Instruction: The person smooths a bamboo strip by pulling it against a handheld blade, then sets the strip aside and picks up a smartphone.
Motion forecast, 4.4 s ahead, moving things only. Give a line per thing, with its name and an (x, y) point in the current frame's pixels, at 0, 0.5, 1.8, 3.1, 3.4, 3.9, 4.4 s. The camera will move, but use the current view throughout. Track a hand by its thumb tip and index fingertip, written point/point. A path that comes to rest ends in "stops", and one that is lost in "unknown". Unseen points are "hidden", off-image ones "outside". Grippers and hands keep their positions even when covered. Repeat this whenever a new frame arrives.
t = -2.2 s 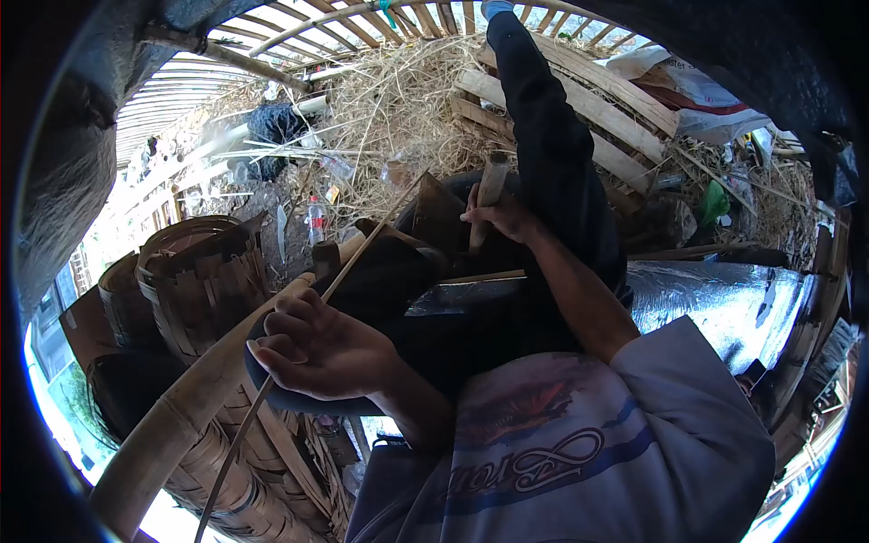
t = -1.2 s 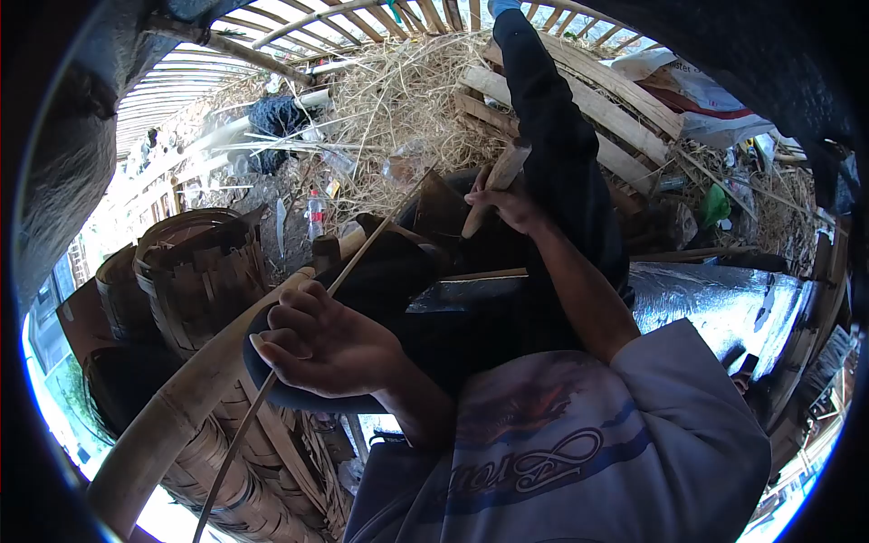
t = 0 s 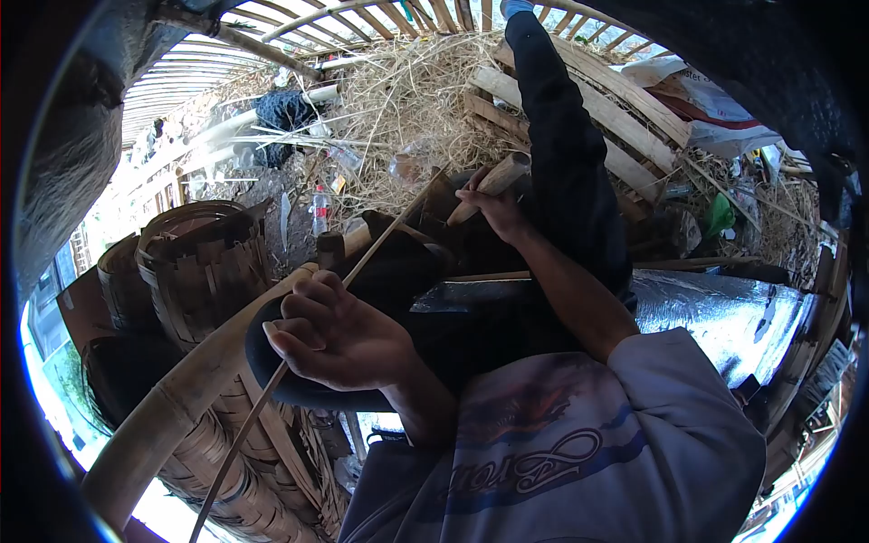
thin bamboo strip: (344, 284) (324, 297) (357, 310) (354, 309) (363, 308) stops
knife with long wooden handle: (485, 191) (529, 153) (469, 200) (461, 206) (472, 191) (470, 185) (472, 205)
left hand: (268, 336)/(318, 342) (251, 350)/(297, 356) (308, 362)/(345, 368) (308, 360)/(345, 365) (323, 363)/(354, 367) stops
right hand: (462, 194)/(473, 186) (507, 144)/(521, 143) (438, 206)/(448, 206) (437, 210)/(444, 210) (446, 189)/(457, 192) (445, 195)/(454, 195) (444, 213)/(453, 212)

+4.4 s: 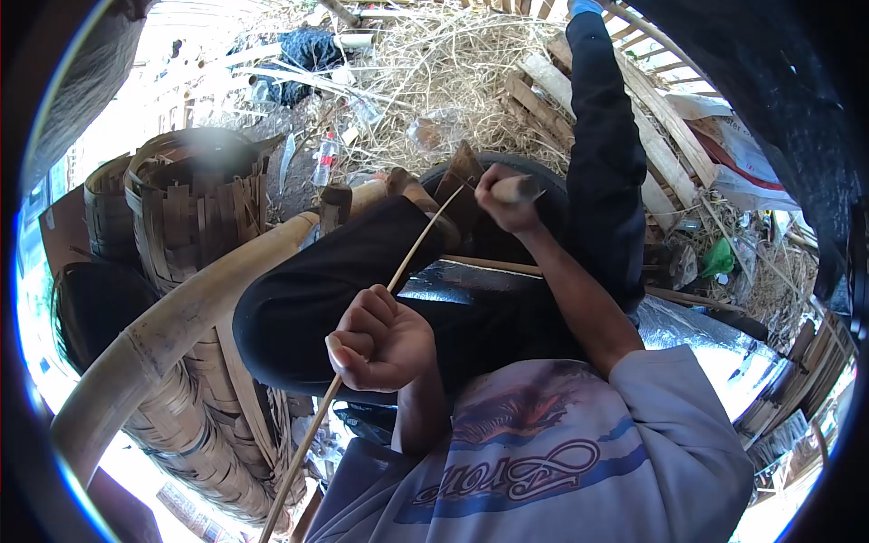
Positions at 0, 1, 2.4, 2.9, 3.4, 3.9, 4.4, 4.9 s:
thin bamboo strip: (390, 288) hidden hidden (374, 284) stops
knife with long wooden handle: (508, 191) (502, 193) (509, 222) (503, 206) (510, 198) (510, 195) (519, 204) (506, 191)
right hand: (476, 192)/(487, 194) (469, 192)/(479, 195) (474, 218)/(488, 224) (479, 205)/(485, 211) (479, 195)/(488, 198) (486, 191)/(497, 197) (493, 198)/(501, 203) (480, 187)/(488, 188)

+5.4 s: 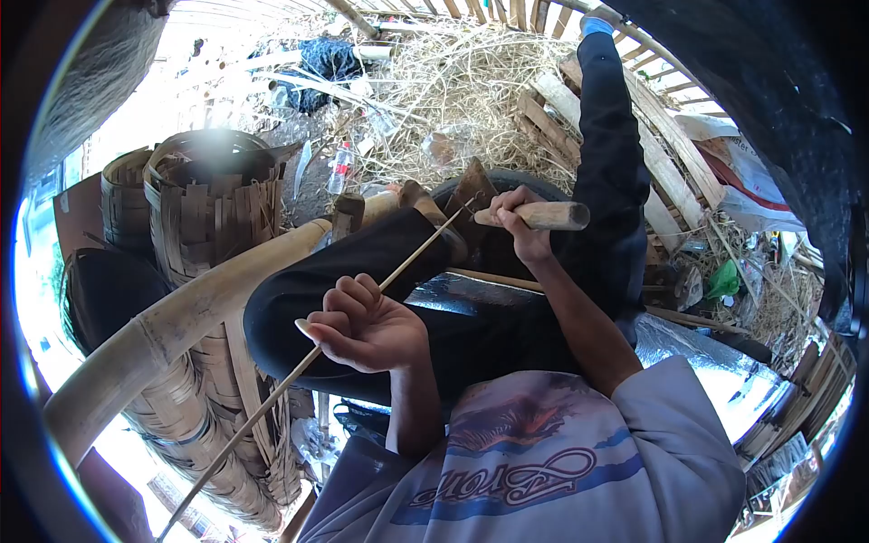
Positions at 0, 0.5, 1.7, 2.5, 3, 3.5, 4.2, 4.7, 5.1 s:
thin bamboo strip: (380, 288) (389, 285) (387, 272) (398, 273) (406, 270) (406, 265) (410, 262) (402, 263) (401, 262)
knife with long wooden handle: (524, 216) (516, 220) (541, 211) (543, 231) (489, 206) (555, 177) (516, 186) (542, 173) (520, 183)
left hand: (304, 326)/(348, 330) (313, 327)/(355, 332) (297, 319)/(343, 309) (319, 316)/(361, 319) (331, 315)/(373, 318) (333, 313)/(374, 316) (337, 310)/(375, 317) (337, 310)/(371, 316) (327, 310)/(370, 314)
right hand: (499, 209)/(505, 212) (489, 216)/(500, 220) (508, 204)/(516, 206) (488, 222)/(515, 226) (465, 200)/(478, 208) (527, 159)/(537, 167) (491, 178)/(499, 186) (517, 161)/(526, 166) (496, 173)/(505, 179)

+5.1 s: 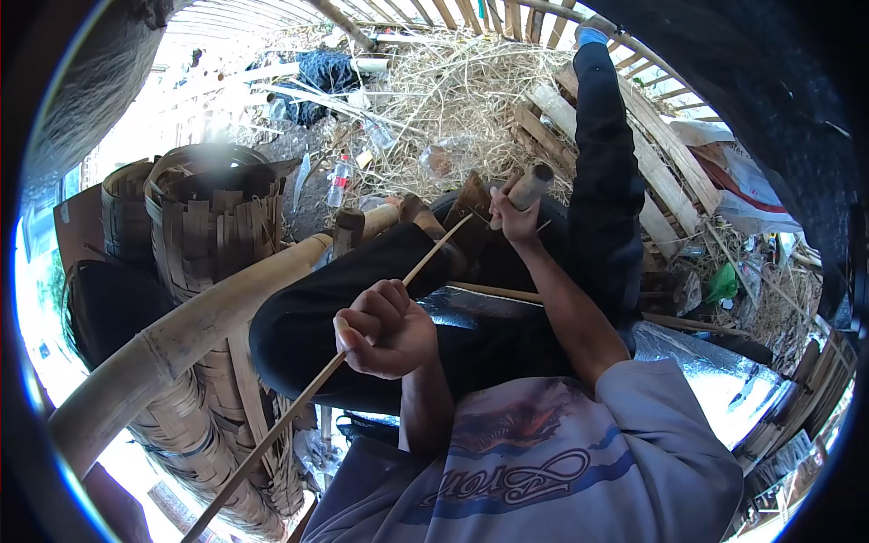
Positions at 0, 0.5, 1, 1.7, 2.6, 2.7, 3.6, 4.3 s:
knife with long wooden handle: (517, 198) (533, 190) (538, 186) (542, 185) (544, 185) (545, 185) (546, 187) (522, 209)
left hand: (333, 332)/(374, 333) (346, 328)/(381, 334) (348, 329)/(385, 332) (352, 330)/(386, 336) (351, 333)/(384, 332) (352, 332)/(385, 332) (348, 330)/(385, 330) (328, 343)/(368, 349)
right hand: (493, 188)/(503, 195) (513, 180)/(521, 182) (523, 173)/(528, 176) (528, 169)/(531, 175) (532, 168)/(533, 176) (532, 168)/(532, 176) (532, 170)/(536, 179) (497, 197)/(509, 206)

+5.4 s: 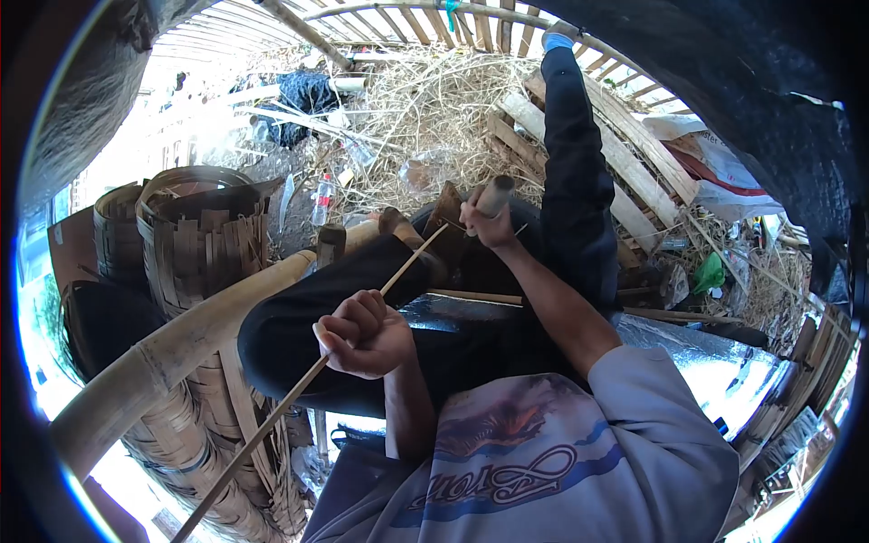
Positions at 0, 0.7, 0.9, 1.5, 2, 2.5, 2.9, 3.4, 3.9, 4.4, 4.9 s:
thin bamboo strip: (382, 293) (259, 185) (277, 92) (146, 101) (201, 115) (293, 144) (339, 201) (205, 224) (295, 239) (245, 267) (190, 291)
knife with long wooden handle: (486, 206) (524, 196) (524, 199) (524, 201) (524, 197) stops
left hand: (315, 333)/(351, 337) (279, 174)/(318, 195) (312, 108)/(312, 117) (146, 107)/(203, 90) (190, 100)/(230, 106) (317, 145)/(319, 147) (367, 197)/(361, 180) (212, 223)/(207, 202) (279, 275)/(291, 246) (270, 253)/(279, 248) (83, 385)/(97, 342)
right hand: (464, 205)/(474, 206) (512, 186)/(507, 201) (512, 189)/(508, 197) (516, 184)/(513, 191) stops

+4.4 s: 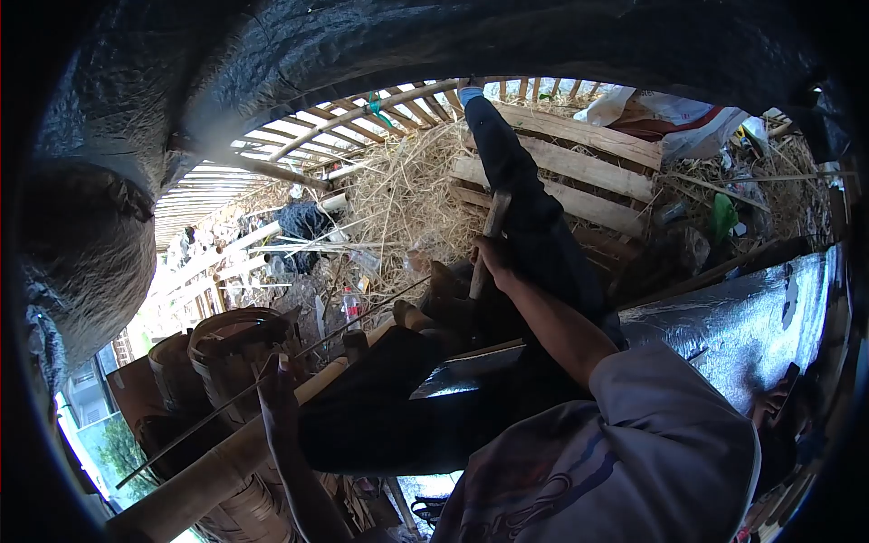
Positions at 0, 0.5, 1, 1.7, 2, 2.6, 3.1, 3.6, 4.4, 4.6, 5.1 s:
thin bamboo strip: (272, 376) (233, 391) (266, 419) (273, 407) (283, 402) (294, 390) stops
knife with long wooden handle: (487, 246) (487, 245) (487, 245) (416, 248) (403, 259) (435, 242) (438, 225) (456, 257) (450, 247) (467, 243) (438, 253)
left hand: (284, 363)/(293, 359) (170, 447)/(180, 420) (161, 506)/(181, 501) (183, 476)/(218, 473) (189, 475)/(227, 472) (190, 465)/(226, 472) (190, 465)/(221, 468) stops
right hand: (474, 241)/(475, 255) (474, 241)/(474, 255) (474, 239)/(475, 253) (384, 245)/(396, 247) (381, 277)/(390, 277) (420, 260)/(424, 258) (426, 241)/(432, 243) (434, 269)/(438, 269) (439, 269)/(446, 265) (453, 257)/(458, 252) (418, 271)/(419, 262)

